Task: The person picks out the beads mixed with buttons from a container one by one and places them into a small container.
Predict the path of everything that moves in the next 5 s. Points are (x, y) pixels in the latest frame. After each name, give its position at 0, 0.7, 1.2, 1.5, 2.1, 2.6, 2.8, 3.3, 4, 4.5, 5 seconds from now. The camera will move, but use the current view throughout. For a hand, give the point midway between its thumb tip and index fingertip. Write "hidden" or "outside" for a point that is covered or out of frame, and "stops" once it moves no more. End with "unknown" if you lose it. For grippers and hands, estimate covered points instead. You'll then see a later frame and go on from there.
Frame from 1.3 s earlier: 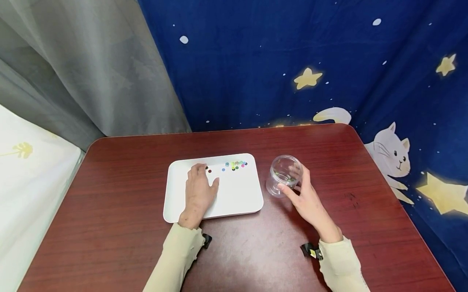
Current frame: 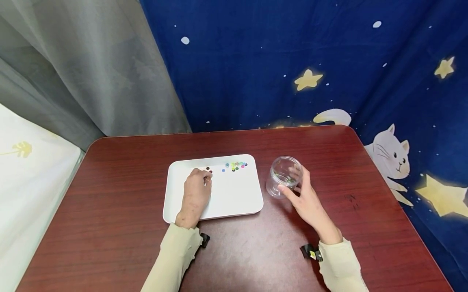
small brown bead: hidden hidden (211, 176) (215, 176) (224, 175) (230, 176) (233, 176) (237, 178) (244, 178) (247, 178) (252, 177)
left hand: (206, 179) (206, 178) (208, 179) (211, 178) (220, 177) (226, 178) (228, 178) (233, 179) (239, 180) (243, 180) (247, 179)

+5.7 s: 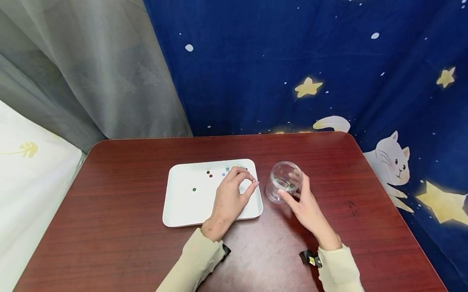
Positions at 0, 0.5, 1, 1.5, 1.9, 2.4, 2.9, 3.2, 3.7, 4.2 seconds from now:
small brown bead: (256, 181) (259, 180) (263, 181) (267, 182) (268, 181) (270, 181) (271, 181) (271, 180) (274, 179) (277, 178)
left hand: (252, 183) (256, 182) (261, 182) (264, 183) (264, 183) (266, 183) (268, 183) (269, 182) (271, 180) (274, 179)

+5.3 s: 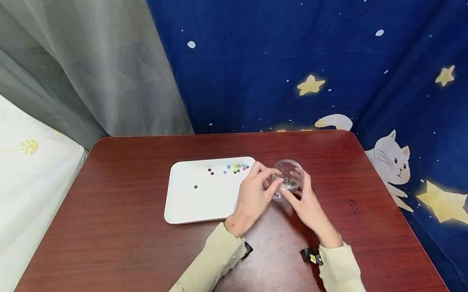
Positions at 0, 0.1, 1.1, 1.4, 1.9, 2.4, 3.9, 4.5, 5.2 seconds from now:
left hand: (278, 177) (278, 177) (261, 178) (253, 180) (241, 180) (231, 181) (224, 174) (228, 174) (229, 174)

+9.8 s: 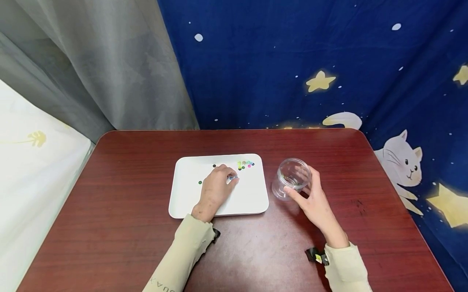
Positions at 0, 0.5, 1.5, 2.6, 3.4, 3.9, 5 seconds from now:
small translucent blue bead: (236, 176) (237, 176) (240, 175) (246, 173) (250, 172) (252, 173) (256, 174)
left hand: (232, 179) (233, 178) (236, 176) (242, 174) (246, 174) (248, 174) (253, 176)

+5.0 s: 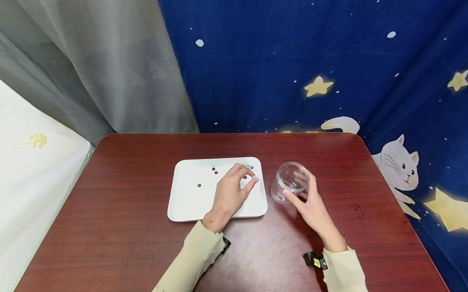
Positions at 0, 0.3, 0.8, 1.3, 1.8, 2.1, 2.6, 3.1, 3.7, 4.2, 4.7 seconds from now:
small translucent blue bead: (255, 177) (257, 177) (259, 178) (262, 178) (265, 178) (267, 178) (269, 179) (271, 179) (272, 180) stops
left hand: (251, 179) (253, 178) (256, 179) (259, 179) (261, 180) (263, 180) (266, 181) (268, 181) (269, 182) stops

